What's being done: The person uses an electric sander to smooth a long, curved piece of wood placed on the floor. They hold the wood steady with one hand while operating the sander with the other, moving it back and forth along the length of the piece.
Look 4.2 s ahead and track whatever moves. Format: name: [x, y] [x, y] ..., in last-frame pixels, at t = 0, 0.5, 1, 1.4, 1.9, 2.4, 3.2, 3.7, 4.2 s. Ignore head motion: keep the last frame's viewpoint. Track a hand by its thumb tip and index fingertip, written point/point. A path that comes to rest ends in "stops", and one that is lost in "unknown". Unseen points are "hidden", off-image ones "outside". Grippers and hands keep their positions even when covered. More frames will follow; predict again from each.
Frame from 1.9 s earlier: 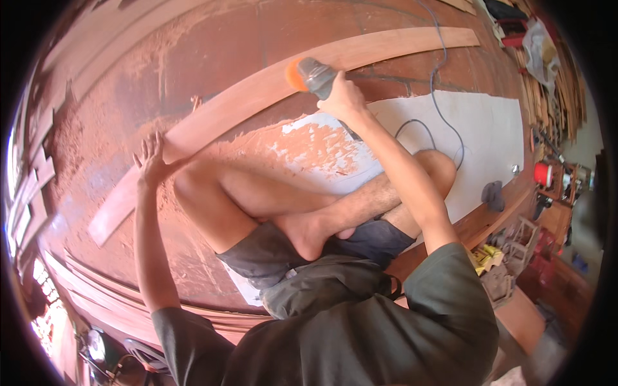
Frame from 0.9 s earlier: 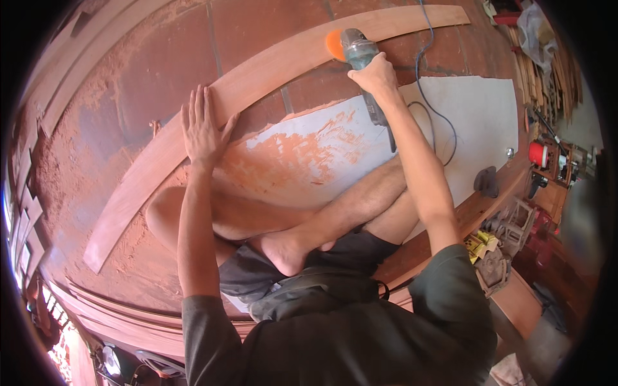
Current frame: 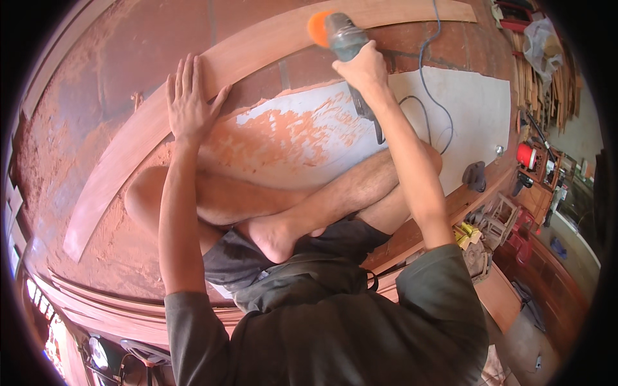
electric sander with orange disc: [348, 44] [353, 40] [356, 45] [334, 47] [340, 48] [356, 23] [389, 26] [371, 52] [440, 79]
long wide wooden plank: [232, 60] [230, 57] [230, 58] [231, 59] [235, 55] [241, 54] [252, 51] [250, 45] [281, 27]
right hand: [340, 64]/[368, 48] [341, 59]/[372, 44] [344, 63]/[374, 48] [325, 67]/[353, 51] [334, 68]/[360, 53] [342, 42]/[373, 32] [374, 34]/[393, 34] [358, 55]/[361, 51] [450, 73]/[432, 65]

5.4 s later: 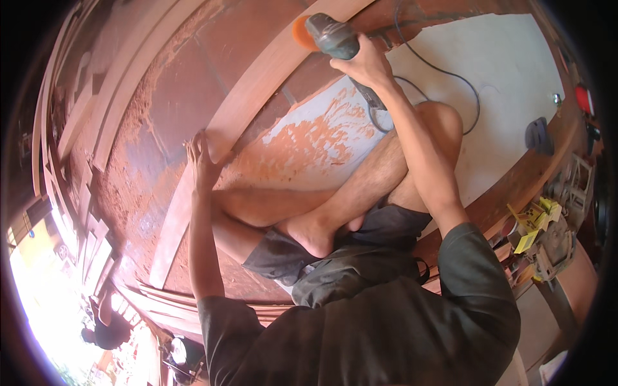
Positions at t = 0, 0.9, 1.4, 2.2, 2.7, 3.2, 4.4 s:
electric sander with orange disc: [340, 45] [295, 87] [276, 91] [264, 84] [312, 44] [359, 21] [360, 20]
long wide wooden plank: [241, 104] [226, 132] [226, 133] [238, 119] [246, 111] [254, 102] [262, 81]
right hand: [333, 60]/[347, 39] [299, 105]/[312, 79] [281, 112]/[292, 83] [275, 101]/[281, 71] [313, 65]/[327, 44] [353, 40]/[375, 22] [357, 40]/[376, 20]

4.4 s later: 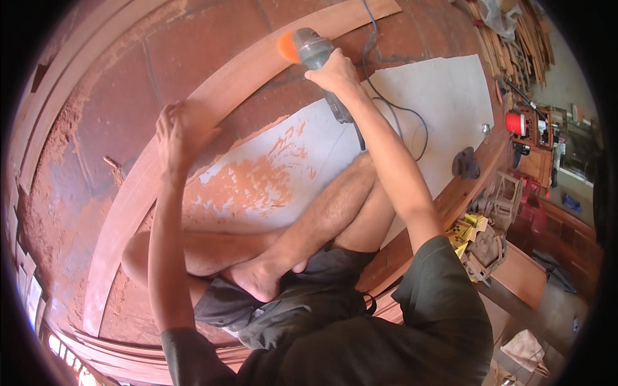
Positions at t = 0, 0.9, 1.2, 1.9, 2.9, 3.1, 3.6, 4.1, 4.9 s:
electric sander with orange disc: [319, 55] [316, 46] [323, 52] [383, 27] [401, 19] [409, 24] [379, 34] [387, 50] [381, 67]
long wide wooden plank: [203, 108] [202, 118] [213, 114] [228, 110] [232, 111] [233, 111] [226, 106] [192, 150] [150, 180]
left hand: [215, 130]/[184, 101] [206, 140]/[171, 116] [203, 147]/[168, 122] [203, 151]/[168, 124] unknown
right hand: [311, 75]/[334, 57] [308, 66]/[329, 50] [322, 70]/[338, 51] [373, 34]/[383, 29] [388, 14]/[395, 17] [397, 23]/[404, 27] [370, 43]/[379, 35] [377, 46]/[381, 41] [371, 60]/[387, 52]

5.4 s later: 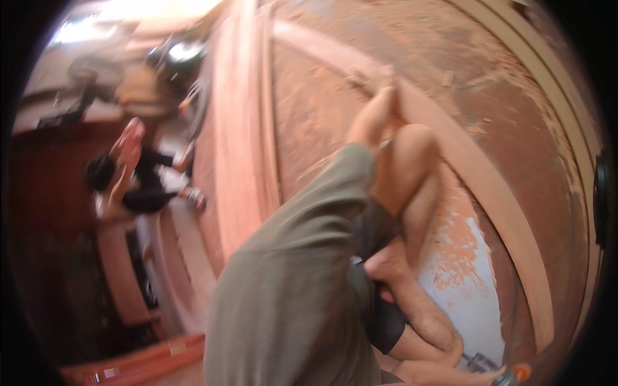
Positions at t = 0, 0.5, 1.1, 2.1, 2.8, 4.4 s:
electric sander with orange disc: [500, 376] [513, 362] [509, 355] [503, 353] [498, 369] [503, 367]
long wide wooden plank: [444, 135] [470, 122] [473, 142] [497, 158] [483, 163] [361, 107]
left hand: [387, 65]/[357, 63] [455, 90]/[430, 65] [468, 106]/[431, 80] [499, 200]/[521, 169] [488, 238]/[512, 205] [377, 192]/[425, 169]
right hand: [518, 346]/[518, 359] [528, 340]/[528, 354] [517, 346]/[514, 357] [512, 344]/[512, 355] [508, 365]/[505, 369] [512, 362]/[511, 368]

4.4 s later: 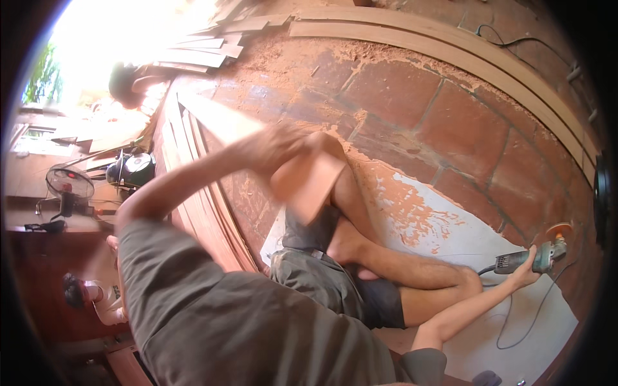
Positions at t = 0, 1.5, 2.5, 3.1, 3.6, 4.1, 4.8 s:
electric sander with orange disc: [534, 259] hidden hidden hidden hidden hidden [539, 233]
long wide wooden plank: [256, 140] [202, 186] stops
left hand: [290, 187]/[307, 149] [299, 204]/[299, 186] [302, 213]/[299, 194] [295, 199]/[286, 183] unknown

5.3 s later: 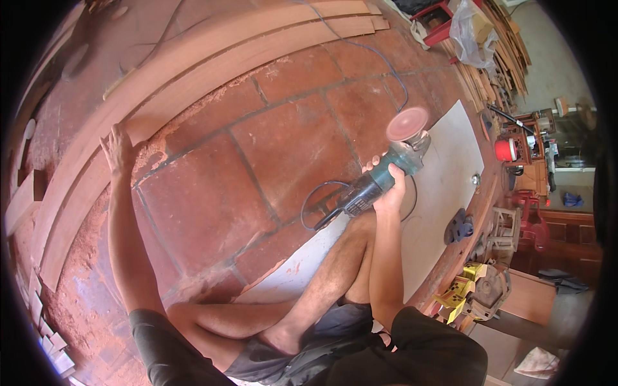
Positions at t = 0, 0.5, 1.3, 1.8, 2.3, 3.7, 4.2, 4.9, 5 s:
electric sander with orange disc: [386, 174] [381, 177] [377, 168] [407, 151] [497, 115] [342, 120] [330, 129] [322, 121] [308, 130]
long streaky wooden plank: [188, 89] [190, 148] [172, 254] [142, 304] [153, 310] [202, 240] [204, 239] [197, 241] [195, 243]
left hand: [139, 144]/[121, 121] [131, 204]/[131, 192] [173, 254]/[144, 232] [193, 220]/[178, 206] [211, 224]/[181, 209] [179, 236]/[169, 237] stops
right hand: [392, 166]/[384, 155] [390, 165]/[383, 156] [390, 156]/[377, 148] [429, 138]/[417, 128] [473, 128]/[484, 114] [330, 131]/[351, 114] [323, 147]/[344, 125] [309, 140]/[332, 119] [303, 147]/[324, 124]

